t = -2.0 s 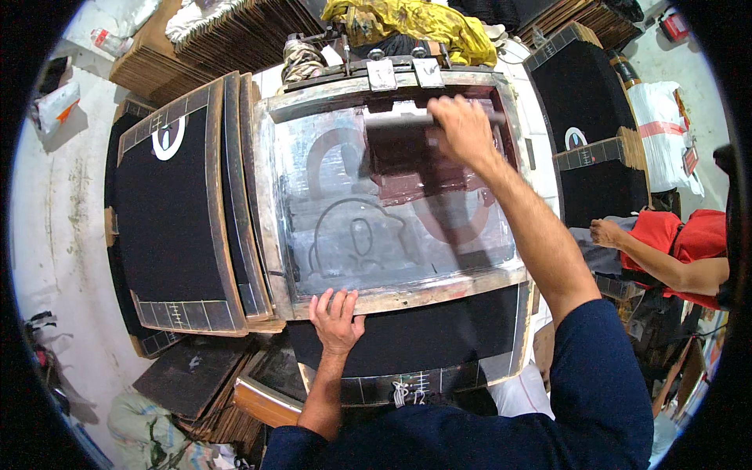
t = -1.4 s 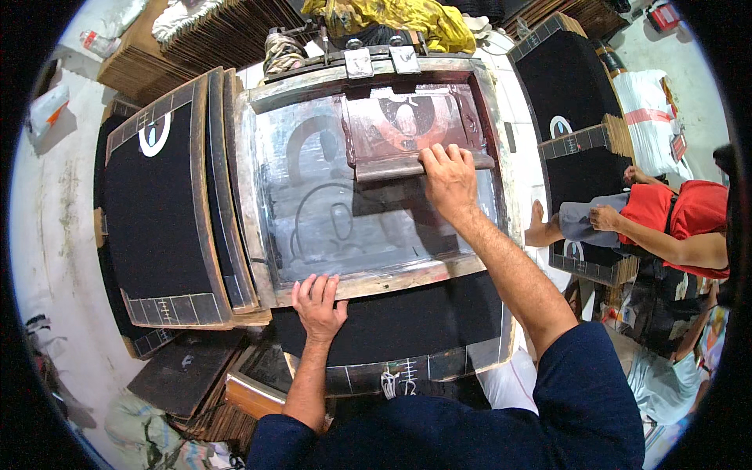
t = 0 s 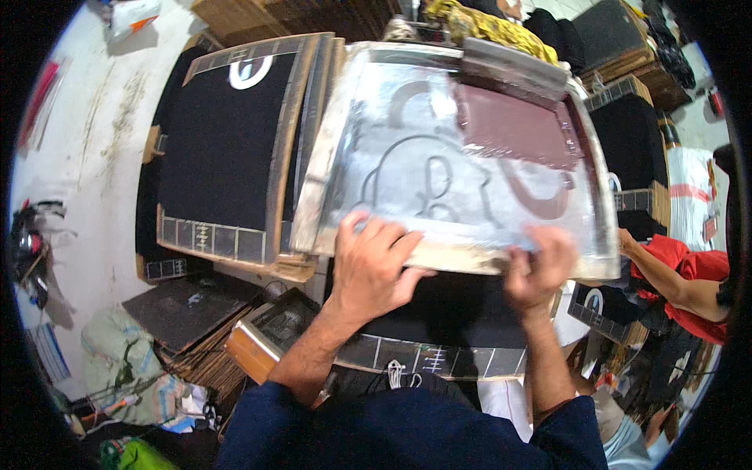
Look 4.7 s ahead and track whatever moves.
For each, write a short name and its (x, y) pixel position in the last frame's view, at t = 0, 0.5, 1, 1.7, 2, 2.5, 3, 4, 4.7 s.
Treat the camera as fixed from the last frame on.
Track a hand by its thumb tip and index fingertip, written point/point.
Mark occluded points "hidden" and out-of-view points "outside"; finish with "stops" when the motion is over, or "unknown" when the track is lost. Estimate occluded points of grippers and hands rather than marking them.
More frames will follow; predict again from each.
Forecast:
wooden screen printing frame: (452, 164) (494, 2) outside outside outside outside outside (489, 6) outside
board with black shirt: (229, 147) (228, 153) (227, 158) (246, 174) (243, 176) (239, 177) (328, 237) (450, 236) (451, 229)
left hand: (425, 269)/(417, 236) (288, 249)/(268, 225) (265, 269)/(259, 235) (302, 296)/(297, 257) (297, 298)/(296, 259) (302, 300)/(299, 260) (434, 354)/(431, 331) (344, 319)/(320, 313) (343, 315)/(311, 306)

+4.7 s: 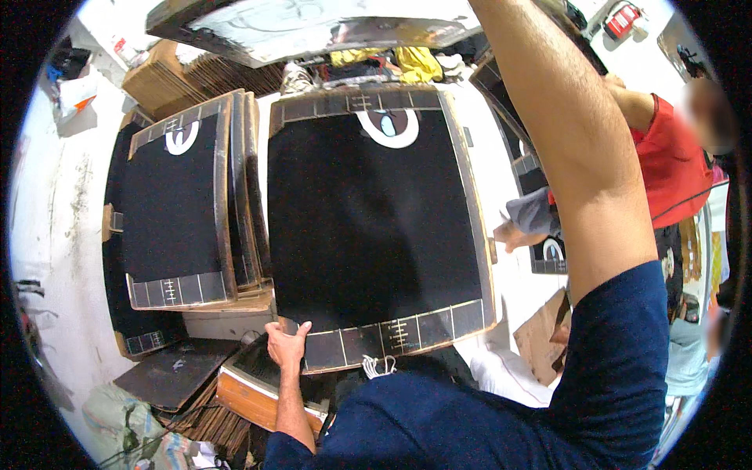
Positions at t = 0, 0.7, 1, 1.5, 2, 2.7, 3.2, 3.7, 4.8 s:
squeegee: hidden (383, 93) (383, 93) (376, 90) (389, 117) (396, 148) (397, 137) (382, 93) hidden
wooden screen printing frame: (329, 23) (369, 167) (366, 172) (362, 175) (364, 181) (365, 176) (368, 174) (364, 174) (347, 6)
board with black shirt: (376, 223) (386, 289) stops
left hand: (307, 325)/(277, 325) (274, 247)/(300, 248) (342, 261)/(321, 247) (341, 271)/(326, 253) (340, 270)/(326, 252) (338, 267)/(325, 247) (336, 265)/(325, 245) (339, 265)/(325, 247) (247, 295)/(225, 273)
right hand: outside (399, 205)/(403, 186) (395, 127)/(398, 95) (381, 99)/(381, 88) (393, 130)/(389, 119) (401, 162)/(395, 155) (397, 147)/(393, 133) (386, 107)/(390, 83) outside

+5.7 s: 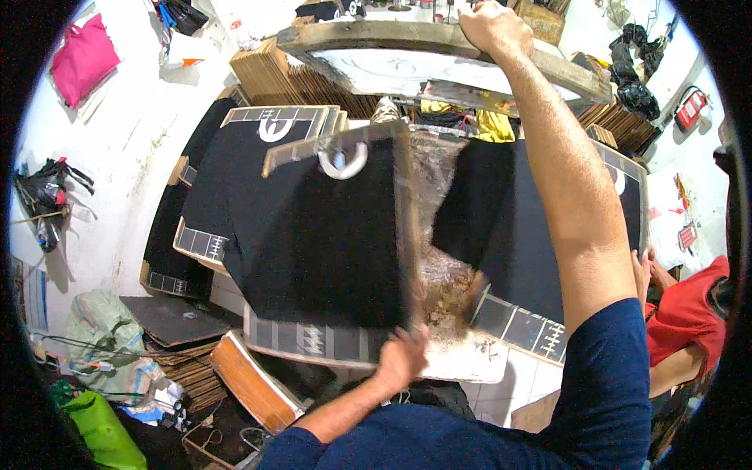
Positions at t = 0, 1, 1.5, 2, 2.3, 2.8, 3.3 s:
wooden screen printing frame: (435, 65) (424, 76) (416, 78) (433, 70) (425, 170) (422, 208) (420, 214)
board with black shirt: (329, 241) (415, 262) (418, 264) (418, 251) (409, 284) stops
left hand: (410, 351)/(408, 324) (326, 319)/(303, 313) (328, 323)/(304, 314) (336, 300)/(308, 291) (305, 210)/(332, 205) (384, 286)/(375, 262) (376, 290)/(374, 269)
right hand: (469, 6)/(486, 14) (476, 21)/(494, 30) (466, 2)/(499, 21) (473, 24)/(494, 26) (454, 194)/(457, 189) (459, 165)/(466, 135) (457, 154)/(460, 143)

